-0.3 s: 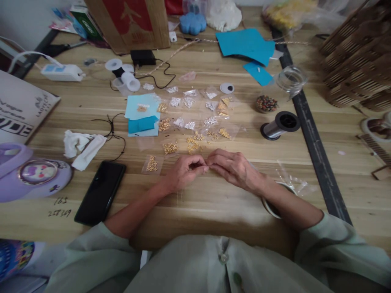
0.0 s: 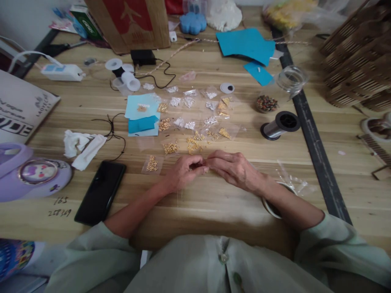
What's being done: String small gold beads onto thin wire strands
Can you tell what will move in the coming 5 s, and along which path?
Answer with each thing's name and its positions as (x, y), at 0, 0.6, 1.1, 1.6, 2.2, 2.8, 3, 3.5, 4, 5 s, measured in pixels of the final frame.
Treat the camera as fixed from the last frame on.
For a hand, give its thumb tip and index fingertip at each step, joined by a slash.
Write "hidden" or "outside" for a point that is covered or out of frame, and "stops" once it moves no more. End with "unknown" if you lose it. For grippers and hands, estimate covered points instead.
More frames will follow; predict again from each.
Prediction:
left hand: (208, 169)/(203, 174) (209, 170)/(203, 174) (209, 169)/(204, 171) (210, 171)/(204, 170) (210, 172)/(203, 173) (211, 174)/(205, 174) (211, 174)/(205, 174) (212, 173)/(205, 173) (214, 177)/(206, 176) (210, 172)/(207, 175)

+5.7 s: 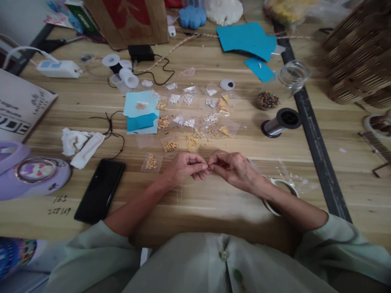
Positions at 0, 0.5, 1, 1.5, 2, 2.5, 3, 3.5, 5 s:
left hand: (210, 167)/(208, 170) (208, 165)/(206, 168) (208, 164)/(205, 166) (209, 164)/(207, 165) (209, 163)/(210, 165) (207, 165)/(209, 167) (207, 165)/(208, 168) (207, 162)/(206, 165) (203, 154)/(200, 161)
right hand: (212, 167)/(210, 169) (211, 170)/(207, 170) (211, 168)/(208, 168) (210, 162)/(207, 161) (210, 163)/(209, 164) (210, 163)/(209, 164) stops

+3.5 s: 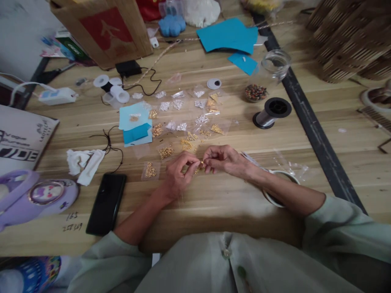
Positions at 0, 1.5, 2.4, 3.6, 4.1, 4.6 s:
left hand: (200, 163)/(200, 166) (196, 156)/(194, 163) stops

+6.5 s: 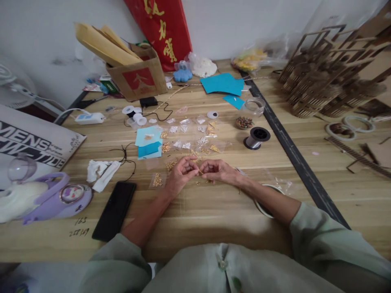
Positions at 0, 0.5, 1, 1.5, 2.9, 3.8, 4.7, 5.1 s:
thin wire strand with gold beads: (200, 173) (203, 174) (205, 175) (203, 174) (201, 174) (205, 187) (208, 185) (209, 183)
white-handled scissors: (260, 190) (260, 190) (260, 190) (260, 190) (260, 190) (258, 188) (273, 187) (237, 173)
left hand: (199, 171)/(197, 159) (199, 172)/(198, 166) (205, 177)/(203, 179) (206, 177)/(204, 181) (193, 174)/(193, 175) (204, 184)/(201, 187) (202, 180)/(201, 178) (204, 178)/(203, 176)
right hand: (202, 178)/(200, 174) (203, 169)/(206, 175) (203, 169)/(203, 174) (205, 171)/(200, 174) (210, 179)/(210, 179) (247, 187)/(241, 179) (277, 199)/(267, 183) (229, 189)/(227, 170)

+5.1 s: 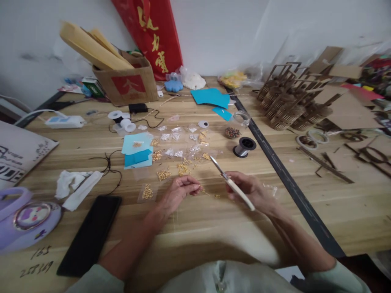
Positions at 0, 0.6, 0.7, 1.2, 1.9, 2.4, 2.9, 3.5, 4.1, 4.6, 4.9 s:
white-handled scissors: (230, 181) (211, 180) (211, 181) (212, 180) stops
right hand: (227, 197)/(223, 178) (207, 190)/(205, 177) (206, 191)/(204, 177) (207, 188)/(206, 175) (209, 187)/(208, 173) (207, 192)/(207, 175) (209, 190)/(208, 175) (209, 191)/(209, 173) stops

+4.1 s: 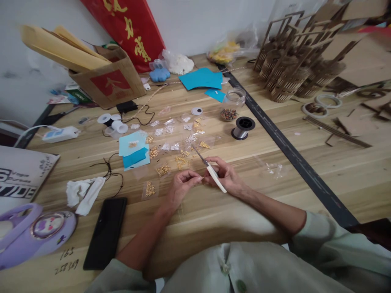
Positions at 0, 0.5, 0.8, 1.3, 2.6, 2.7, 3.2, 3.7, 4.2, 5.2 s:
thin wire strand with gold beads: (203, 180) (203, 180) (199, 176) (197, 179) (196, 179) (197, 180) (197, 180) (197, 180) (196, 181) (183, 175)
white-handled scissors: (210, 168) (210, 168) (210, 168) (216, 173) (215, 181) (215, 180) (213, 181) (213, 181) (219, 174) (224, 169)
left hand: (203, 179)/(200, 181) (204, 181)/(201, 181) (198, 176)/(198, 176) (190, 171)/(189, 170) (192, 175)/(191, 173) (192, 175)/(192, 174) (193, 176)/(193, 175) (193, 176)/(193, 175) (194, 176)/(193, 177) (183, 175)/(184, 173)
right hand: (205, 181)/(203, 162) (206, 180)/(204, 162) (206, 180)/(204, 162) (214, 189)/(209, 171) (216, 195)/(207, 177) (215, 195)/(207, 177) (214, 195)/(206, 180) (213, 193)/(206, 181) (219, 182)/(212, 173) (207, 183)/(209, 184)

